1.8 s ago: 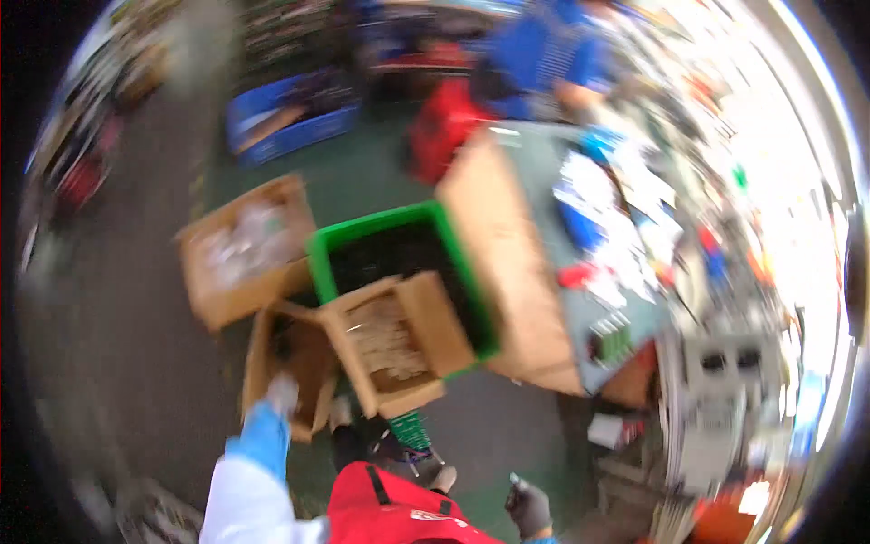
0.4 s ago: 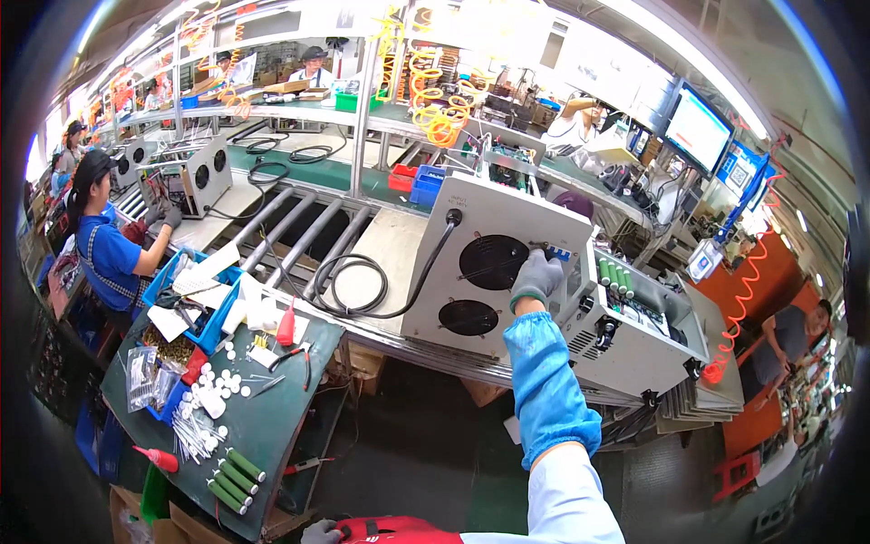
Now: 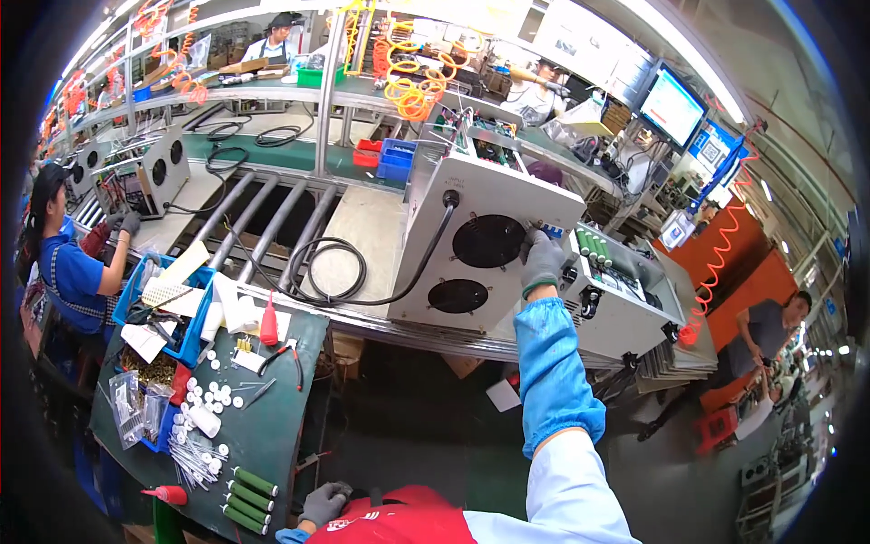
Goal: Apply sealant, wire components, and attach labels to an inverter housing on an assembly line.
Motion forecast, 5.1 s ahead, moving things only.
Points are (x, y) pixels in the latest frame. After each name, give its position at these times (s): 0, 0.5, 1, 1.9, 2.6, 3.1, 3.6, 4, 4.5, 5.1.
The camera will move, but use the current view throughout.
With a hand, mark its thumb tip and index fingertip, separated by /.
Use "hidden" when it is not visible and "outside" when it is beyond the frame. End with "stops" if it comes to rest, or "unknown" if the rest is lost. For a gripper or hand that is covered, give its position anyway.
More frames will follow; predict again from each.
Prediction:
metal tweezers: (260, 393) (260, 393) (259, 394) (259, 395) (301, 371) (290, 368) (269, 394) (265, 420) stops
label sheets in a yellow binder clip: (247, 359) (247, 359) (247, 359) (247, 359) (247, 357) (251, 387) (257, 421) stops
left hand: (343, 496)/(340, 488) (346, 476)/(340, 467) (351, 481)/(347, 470) (283, 456)/(278, 445) (252, 359)/(228, 355) (235, 345)/(226, 337) (285, 430)/(270, 422) (292, 439)/(278, 430) stops
right hand: (534, 229)/(530, 229) (531, 231)/(527, 232) (534, 242)/(540, 240) (259, 404)/(267, 394) (307, 375)/(305, 378) (303, 376)/(301, 381) (283, 395)/(278, 398) (276, 418)/(275, 423) stops

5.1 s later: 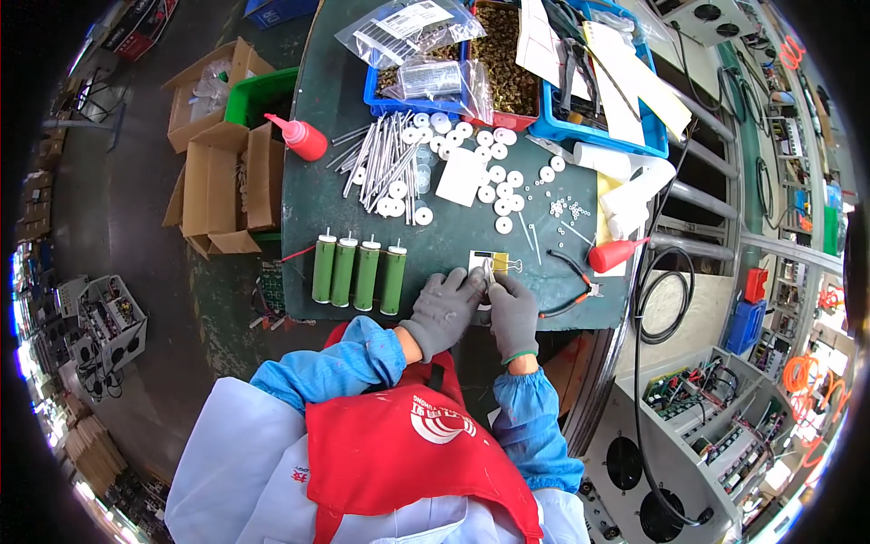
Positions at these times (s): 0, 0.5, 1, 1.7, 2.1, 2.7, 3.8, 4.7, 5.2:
metal tweezers: (489, 275) (489, 278) (531, 315) outside outside outside outside (556, 441) (558, 372)
label sheets in a yellow binder clip: (484, 267) (485, 269) (486, 270) hidden hidden hidden hidden (483, 288) (483, 288)
small black label: hidden hidden (522, 283) (635, 543) (663, 536) (665, 535) (660, 540) (672, 527) hidden
left hand: (469, 305)/(477, 285) (470, 308)/(477, 287) (465, 300)/(471, 279) (649, 539)/outside outside outside outside (593, 490)/(601, 490) (503, 245)/(498, 235)
right hand: (496, 286)/(491, 277) (496, 289)/(494, 280) (529, 337)/(525, 327) outside outside outside outside (550, 452)/(557, 441) (544, 381)/(544, 373)

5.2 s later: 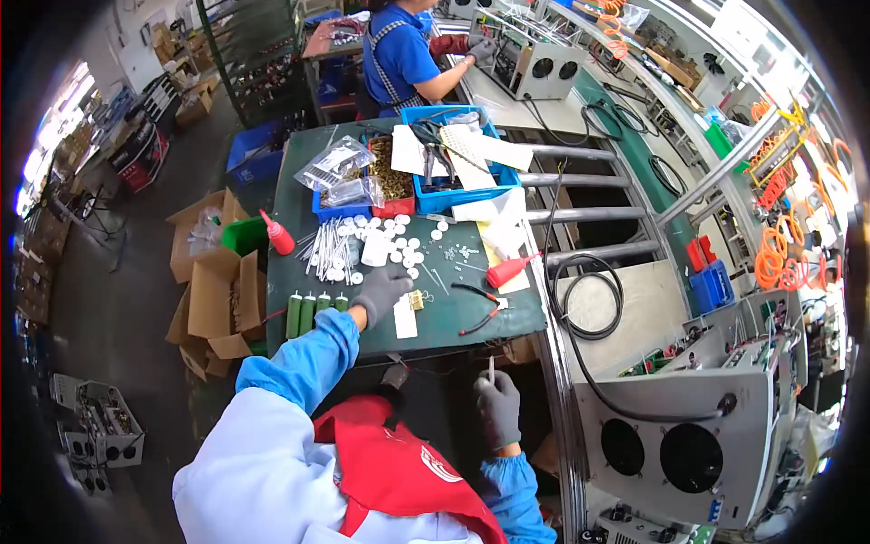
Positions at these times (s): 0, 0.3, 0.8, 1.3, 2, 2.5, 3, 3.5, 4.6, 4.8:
metal tweezers: (492, 371) (516, 267) (519, 247) (502, 252) (463, 265) (457, 273) (449, 283) (440, 294) (529, 338) (610, 422)
small curled roll of label paper: (375, 249) (375, 249) (375, 249) (372, 271) (417, 292) (428, 287) (420, 301) (427, 306) (374, 235) (374, 235)
long white strip of label paper: (500, 224) (500, 224) (505, 233) (473, 231) (479, 239) stops
silver specification label: hidden hidden hidden hidden (432, 248) (436, 261) hidden hidden (531, 315) (573, 378)
left hand: (411, 282)/(410, 281) (448, 241)/(450, 242) (455, 286)/(457, 286) (369, 272)/(365, 248) (389, 291)/(394, 254) (412, 282)/(420, 280) (426, 297)/(437, 289) (428, 302)/(436, 292) (520, 319)/(538, 311) (530, 375)/(557, 379)
right hand: (481, 382)/(480, 377) (501, 273)/(505, 271) (509, 249)/(515, 255) (459, 252)/(467, 251) (435, 274)/(434, 266) (451, 278)/(471, 262) (438, 292)/(445, 282) (438, 297)/(445, 286) (526, 342)/(539, 333) (587, 418)/(586, 403)

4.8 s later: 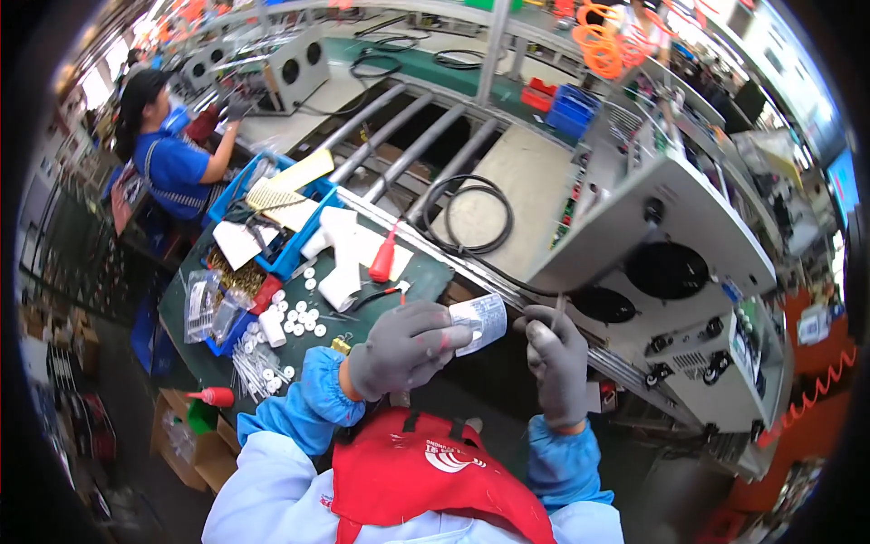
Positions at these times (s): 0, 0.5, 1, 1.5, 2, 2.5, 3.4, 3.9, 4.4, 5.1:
metal tweezers: (557, 316) (630, 356) (677, 357) (741, 286) (741, 285) (742, 285) (727, 302) (733, 306) (539, 315) hidden
silver specification label: (477, 324) (589, 371) (647, 344) (721, 257) (721, 244) stops
left hand: (447, 346)/(467, 333) (539, 382)/(565, 374) (619, 344)/(608, 337) (697, 252)/(687, 249) (696, 239)/(680, 248) (696, 239)/(680, 248) (648, 310)/(637, 296) (591, 358)/(580, 350) (550, 353)/(552, 329) (351, 289)/(344, 275)
right hand: (532, 332)/(523, 316) (601, 370)/(590, 362) (651, 351)/(648, 346) (721, 272)/(720, 265) (726, 260)/(727, 252) (726, 260)/(726, 253) (734, 270)/(722, 245) (741, 279)/(735, 256) (573, 329)/(557, 304) (757, 303)/(750, 288)

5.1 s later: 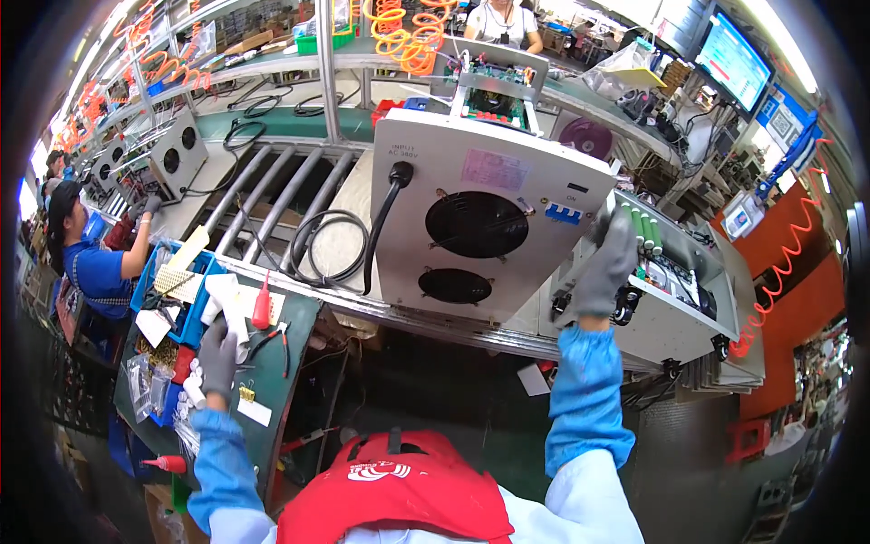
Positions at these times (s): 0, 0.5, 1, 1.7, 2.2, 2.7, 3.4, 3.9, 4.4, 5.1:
grey inverter housing with two fans: (489, 190) (481, 197) (520, 184) (535, 182) (537, 197) (514, 158) (529, 183) (486, 194) (473, 168) (473, 168)
silver specification label: (493, 170) (500, 168) (569, 193) hidden hidden hidden hidden hidden hidden hidden
left hand: (234, 335)/(230, 325) (398, 120)/(399, 127) (448, 160)/(453, 158) (471, 53)/(470, 49) (458, 49)/(458, 48) (367, 85)/(372, 70) (431, 52)/(432, 51) (355, 66)/(359, 57) (335, 98)/(333, 79) (367, 206)/(381, 190)
right hand: (623, 219)/(614, 208) (605, 147)/(601, 145) (650, 172)/(638, 171) (487, 236)/(506, 240) (491, 250)/(505, 267) (532, 238)/(533, 251) (588, 257)/(581, 264) (620, 288)/(624, 305) (581, 184)/(598, 175) (400, 196)/(412, 193)

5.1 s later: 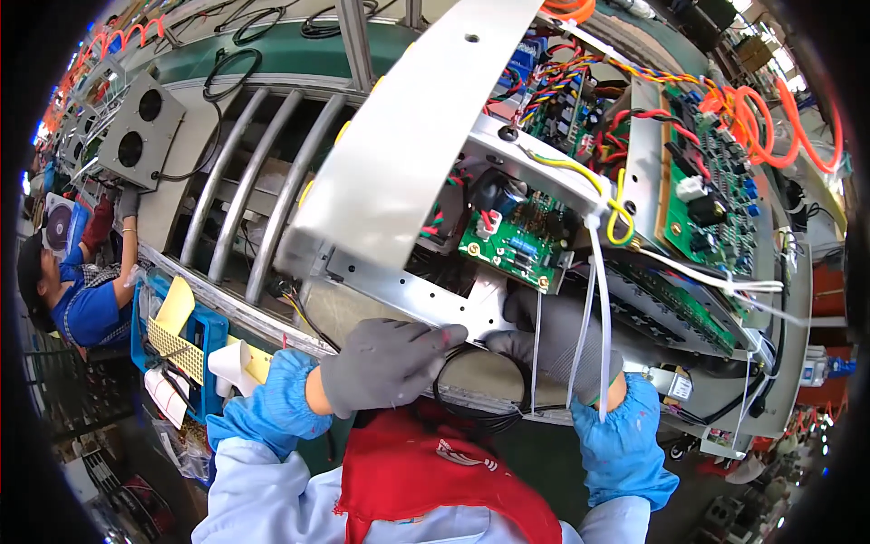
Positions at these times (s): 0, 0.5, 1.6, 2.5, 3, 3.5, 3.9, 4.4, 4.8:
orange-handled cutting pliers: (316, 429) (316, 429) (316, 429) (375, 464) (582, 489) (712, 453) (741, 426) (744, 412) (718, 444)
black power cable: (478, 385) hidden (419, 428) (573, 494) outside outside outside hidden hidden
left hand: (433, 363)/(459, 335) (431, 355)/(448, 325) (395, 472)/(387, 457) (366, 486)/(362, 470) (562, 513)/(563, 494) (714, 388)/(746, 366) (736, 388)/(752, 387) (737, 390)/(754, 385) (706, 430)/(707, 425)
right hand: (492, 346)/(509, 319) (497, 337)/(494, 315) (395, 400)/(412, 378) (539, 498)/(543, 496) (518, 521)/(557, 464) (687, 454)/(737, 443) (719, 435)/(756, 418) (722, 419)/(762, 407) (692, 452)/(700, 426)

